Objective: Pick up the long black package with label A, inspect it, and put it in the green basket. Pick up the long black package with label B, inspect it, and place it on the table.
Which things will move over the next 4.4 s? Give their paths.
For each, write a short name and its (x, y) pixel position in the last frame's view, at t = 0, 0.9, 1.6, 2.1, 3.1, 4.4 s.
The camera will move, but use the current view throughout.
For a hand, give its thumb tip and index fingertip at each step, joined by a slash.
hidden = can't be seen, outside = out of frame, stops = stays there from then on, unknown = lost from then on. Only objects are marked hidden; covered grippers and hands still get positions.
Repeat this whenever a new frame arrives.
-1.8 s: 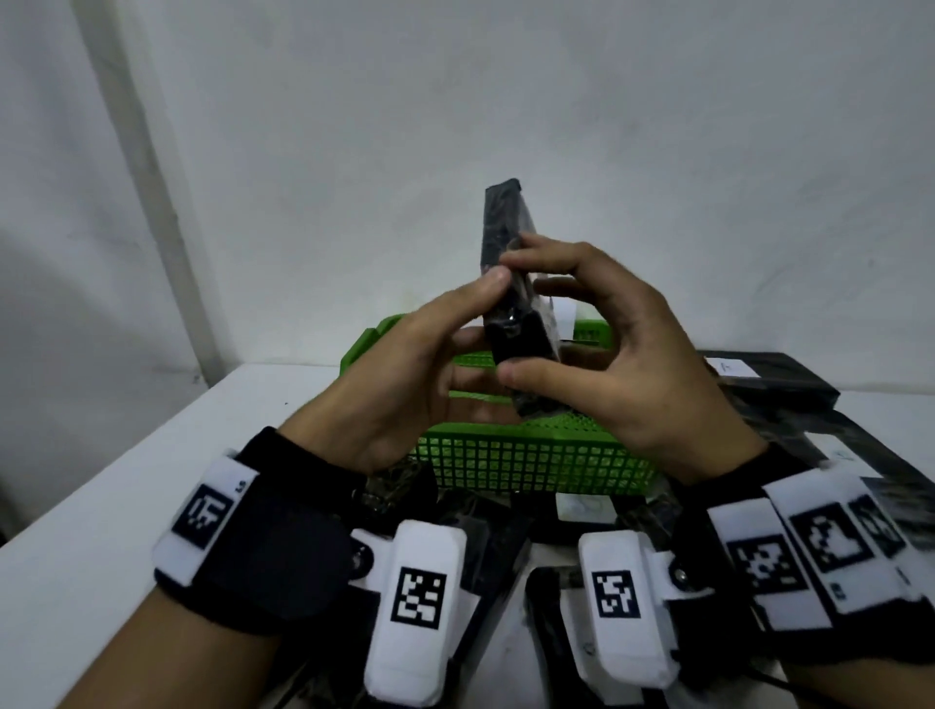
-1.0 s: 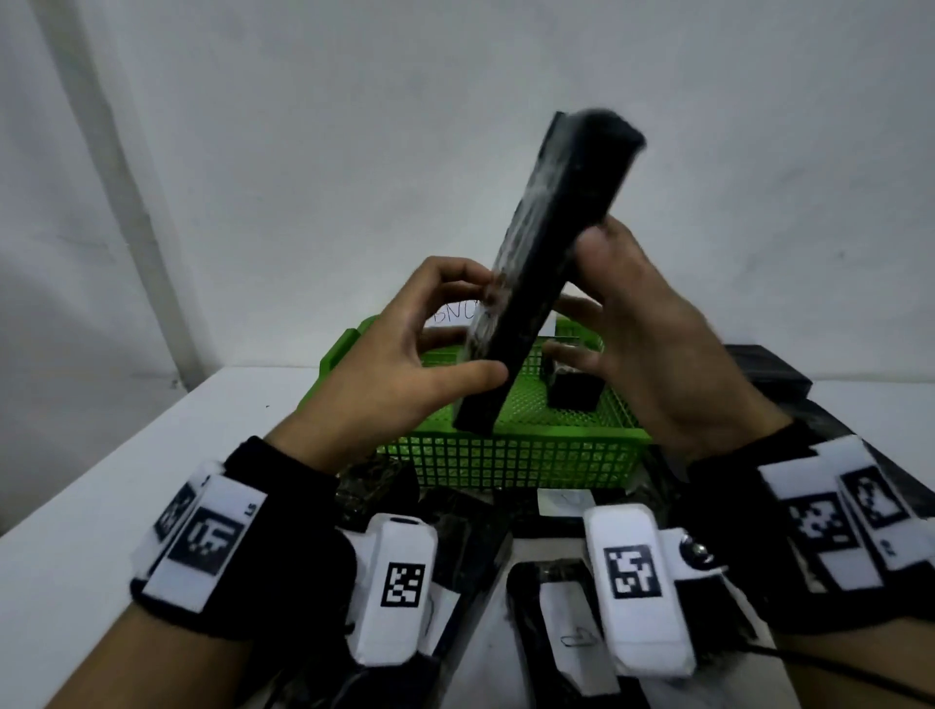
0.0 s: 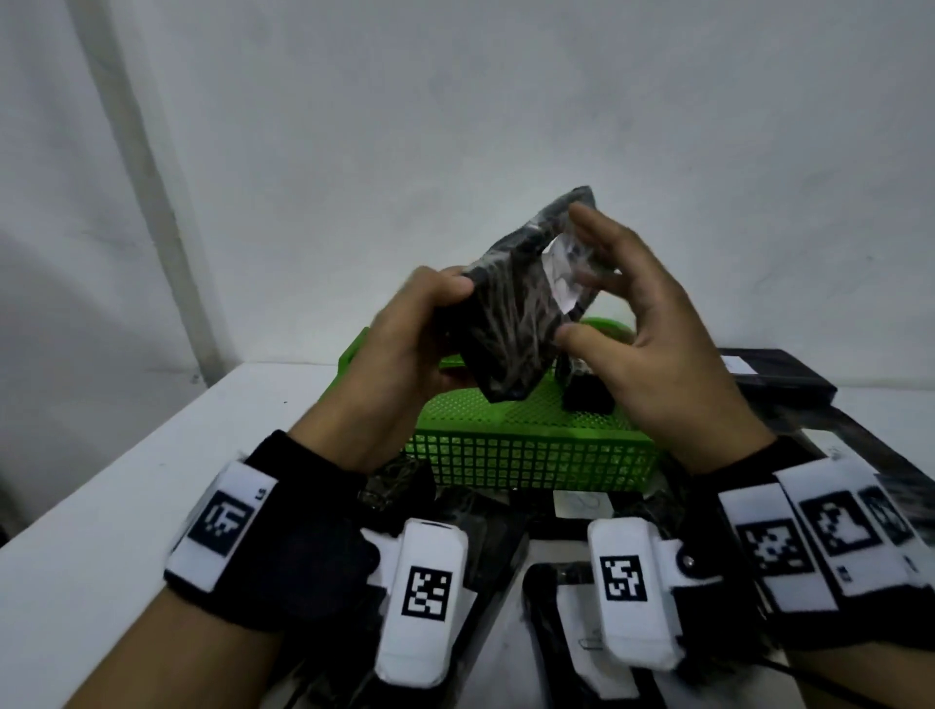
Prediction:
long black package with red A label: (526, 292) (445, 288) (425, 362) (424, 363) (486, 381) (486, 381)
long black package with B label: (479, 570) (479, 570) (479, 570) (479, 570) (432, 585) (557, 300)
left hand: (471, 283)/(510, 301) (392, 231)/(403, 252) (406, 279)/(407, 295) (373, 249)/(385, 274) outside/(385, 582) (505, 286)/(482, 276)
right hand: (552, 324)/(565, 208) (467, 350)/(479, 271) (449, 390)/(447, 364) (429, 375)/(434, 354) (440, 596)/(463, 464) (597, 289)/(620, 272)

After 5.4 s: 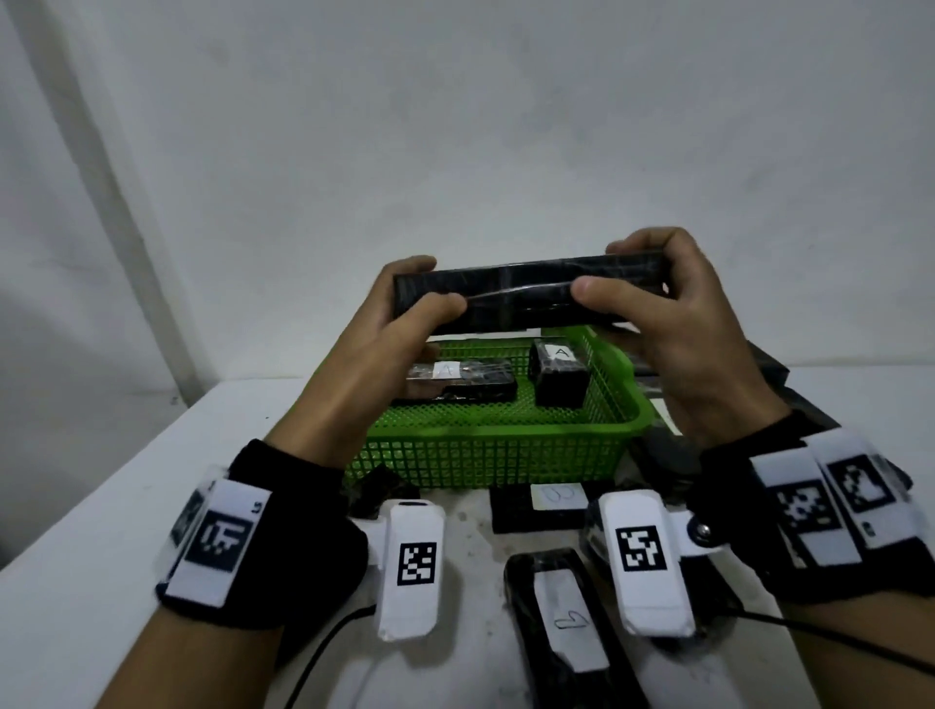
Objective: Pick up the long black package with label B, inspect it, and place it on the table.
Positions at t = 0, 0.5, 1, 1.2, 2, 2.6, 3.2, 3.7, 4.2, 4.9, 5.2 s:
long black package with B label: (529, 292) (527, 290) (535, 277) (537, 290) (531, 306) (533, 300) (524, 345) (526, 321) (514, 300) (560, 274) (551, 279)
left hand: (455, 281)/(451, 258) (483, 316)/(431, 246) (464, 288)/(470, 280) (462, 272)/(475, 277) (487, 313)/(434, 221) (421, 275)/(446, 278) (459, 269)/(518, 282) (488, 247)/(523, 276) (506, 345)/(505, 316) (508, 351)/(527, 283) (486, 301)/(523, 294)
right hand: (569, 277)/(609, 255) (579, 280)/(577, 270) (591, 294)/(607, 221) (637, 268)/(595, 251) (580, 278)/(628, 191) (581, 309)/(605, 204) (515, 401)/(520, 239) (523, 351)/(528, 220) (530, 309)/(582, 193) (621, 213)/(588, 222) (549, 312)/(582, 246)

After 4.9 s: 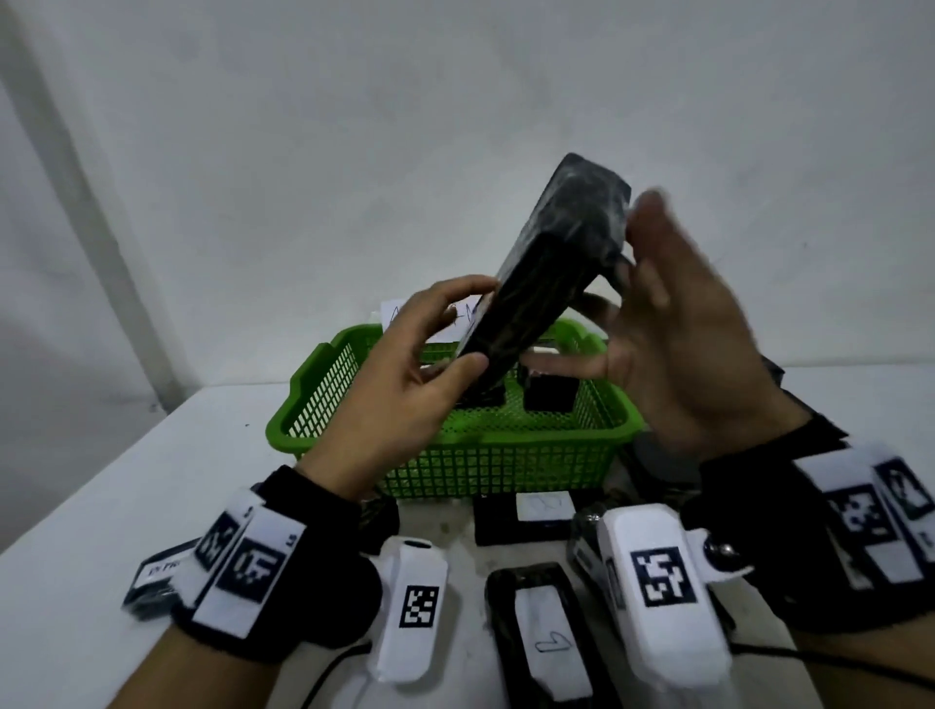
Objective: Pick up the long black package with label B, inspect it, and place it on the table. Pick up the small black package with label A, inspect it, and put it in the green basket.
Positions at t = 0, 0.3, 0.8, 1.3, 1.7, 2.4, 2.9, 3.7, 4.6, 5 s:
long black package with B label: (544, 273) (529, 282) (515, 276) (508, 291) (484, 318) (737, 349) (798, 562) hidden (847, 563) hidden
small black package with A label: (378, 519) (378, 519) (378, 519) (378, 519) (378, 519) (378, 519) (378, 519) (378, 519) (378, 519) (292, 552)
left hand: (486, 355)/(504, 282) (461, 302)/(503, 294) (511, 367)/(502, 307) (472, 300)/(494, 258) (476, 313)/(477, 245) (635, 313)/(611, 291) (742, 568)/(730, 497) (522, 591)/(526, 561) (416, 584)/(418, 544) (242, 674)/(231, 623)
right hand: (598, 205)/(569, 217) (525, 313)/(561, 242) (537, 264)/(563, 220) (507, 379)/(522, 230) (495, 393)/(510, 225) (723, 424)/(682, 298) (778, 627)/(721, 503) (573, 590)/(570, 544) (503, 536)/(466, 505) (310, 621)/(310, 584)

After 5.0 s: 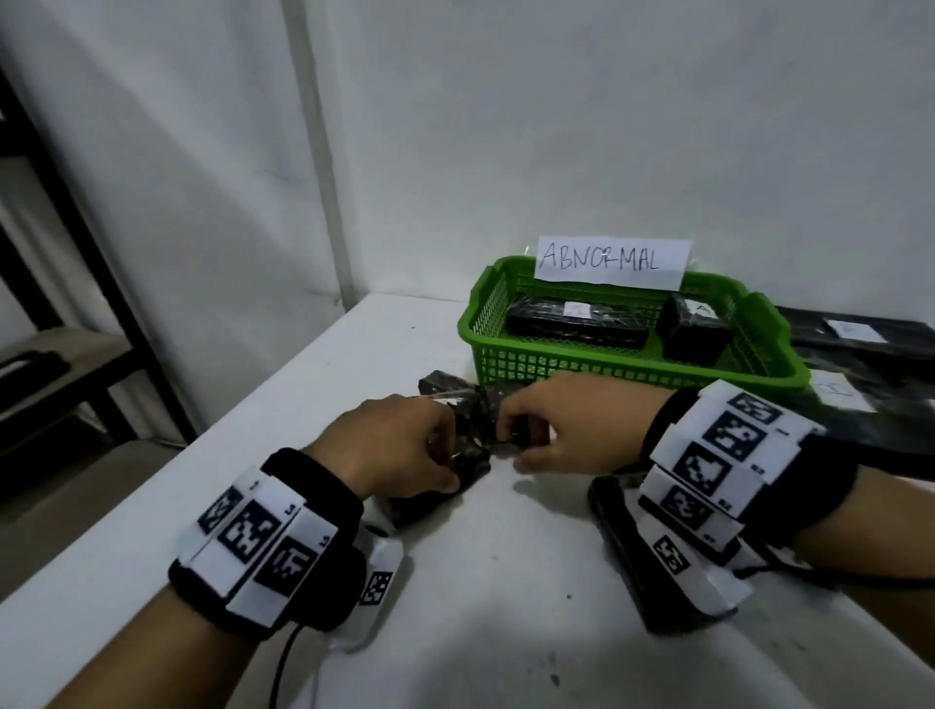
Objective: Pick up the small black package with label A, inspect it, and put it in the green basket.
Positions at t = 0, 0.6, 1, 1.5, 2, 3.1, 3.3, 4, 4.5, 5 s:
small black package with A label: (501, 414) (507, 358) (631, 254) (654, 263) (655, 284) (644, 286) (646, 292) (681, 278) (671, 260) (694, 271)
left hand: (457, 487)/(446, 454) (498, 312)/(508, 343) (599, 252)/(603, 226) (618, 216)/(603, 261) (644, 281)/(616, 255) (664, 262)/(639, 258) (646, 276)/(632, 262) (651, 285)/(650, 260) (673, 262)/(675, 238) (675, 240)/(687, 266)
right hand: (505, 466)/(499, 444) (514, 348)/(518, 339) (637, 251)/(647, 246) (656, 251)/(679, 236) (659, 264)/(685, 238) (659, 280)/(662, 239) (658, 281)/(682, 238) (677, 273)/(701, 237) (674, 274)/(687, 203) (681, 294)/(694, 218)

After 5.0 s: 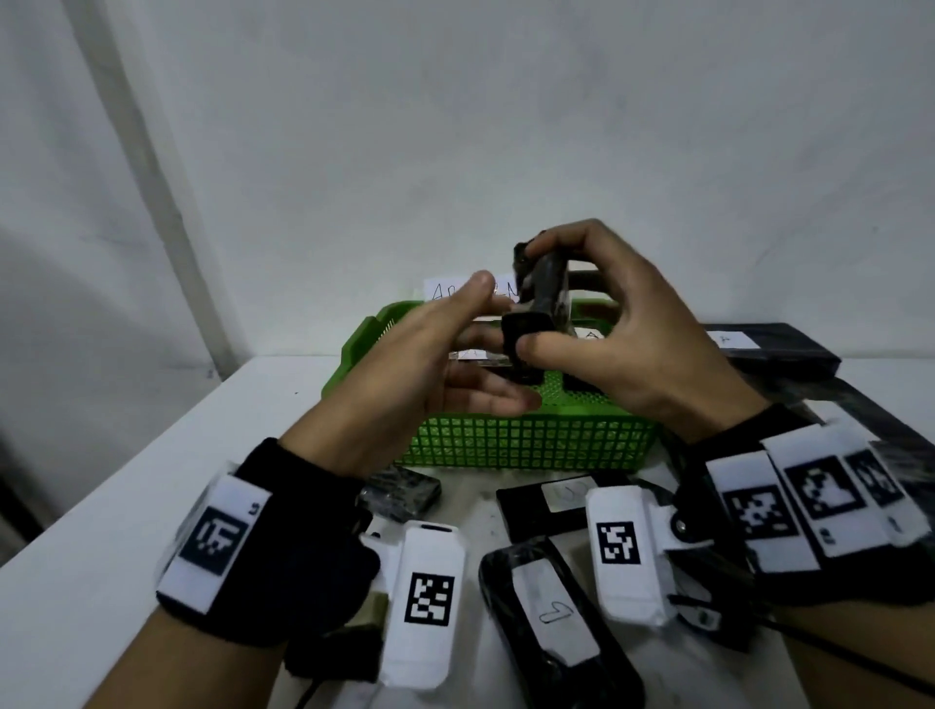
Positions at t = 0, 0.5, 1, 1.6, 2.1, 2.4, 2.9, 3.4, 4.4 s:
small black package with A label: (538, 310) (550, 316) (506, 303) (524, 306) (540, 306) (529, 293) (541, 278) (539, 297) (492, 338)
left hand: (499, 282)/(533, 305) (533, 363)/(522, 329) (504, 335)/(485, 300) (480, 303)/(462, 279) (472, 288)/(473, 279) (471, 275)/(473, 259) (490, 305)/(491, 260) (486, 305)/(499, 247) (428, 320)/(470, 314)
right hand: (517, 341)/(526, 253) (549, 302)/(559, 253) (547, 291)/(526, 265) (570, 280)/(540, 253) (566, 273)/(556, 275) (562, 267)/(547, 264) (555, 259)/(565, 277) (523, 288)/(520, 292) (479, 375)/(469, 297)

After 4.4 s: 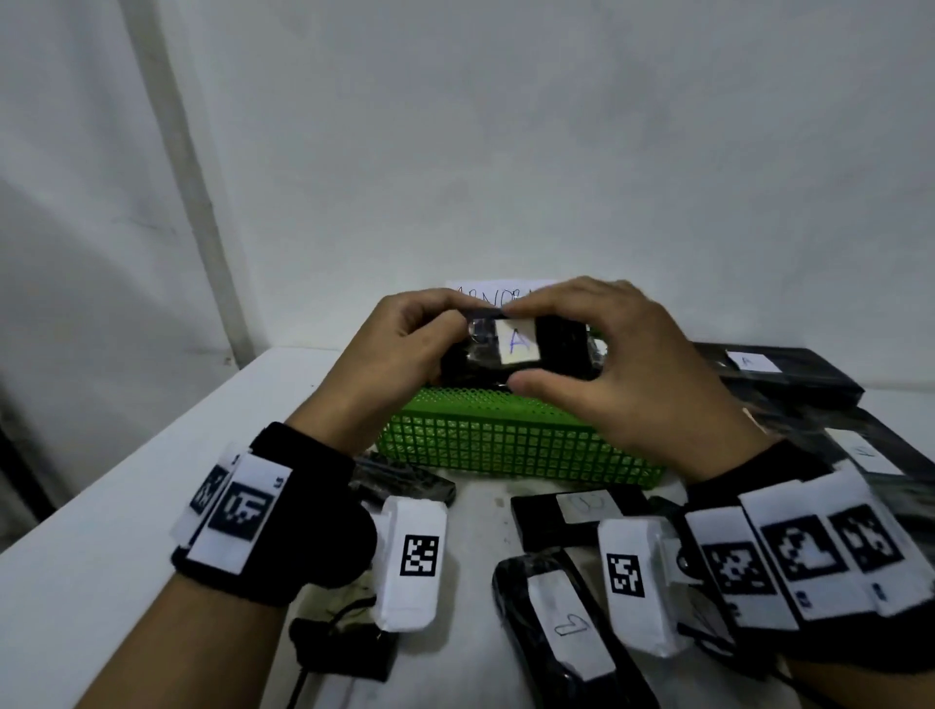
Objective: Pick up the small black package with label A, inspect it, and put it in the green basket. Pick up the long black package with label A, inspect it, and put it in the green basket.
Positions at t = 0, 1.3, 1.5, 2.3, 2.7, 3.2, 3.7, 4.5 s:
small black package with A label: (523, 345) (624, 408) stops
black package with A and IN PROGRESS labels: hidden hidden hidden (212, 522) (72, 328) (486, 247) (606, 283) (613, 292)
left hand: (459, 324)/(502, 320) (579, 358)/(581, 373) (532, 319)/(537, 335) (252, 531)/(242, 489) (227, 365)/(228, 363) (483, 270)/(486, 278) (566, 304)/(562, 300) (574, 296)/(549, 301)

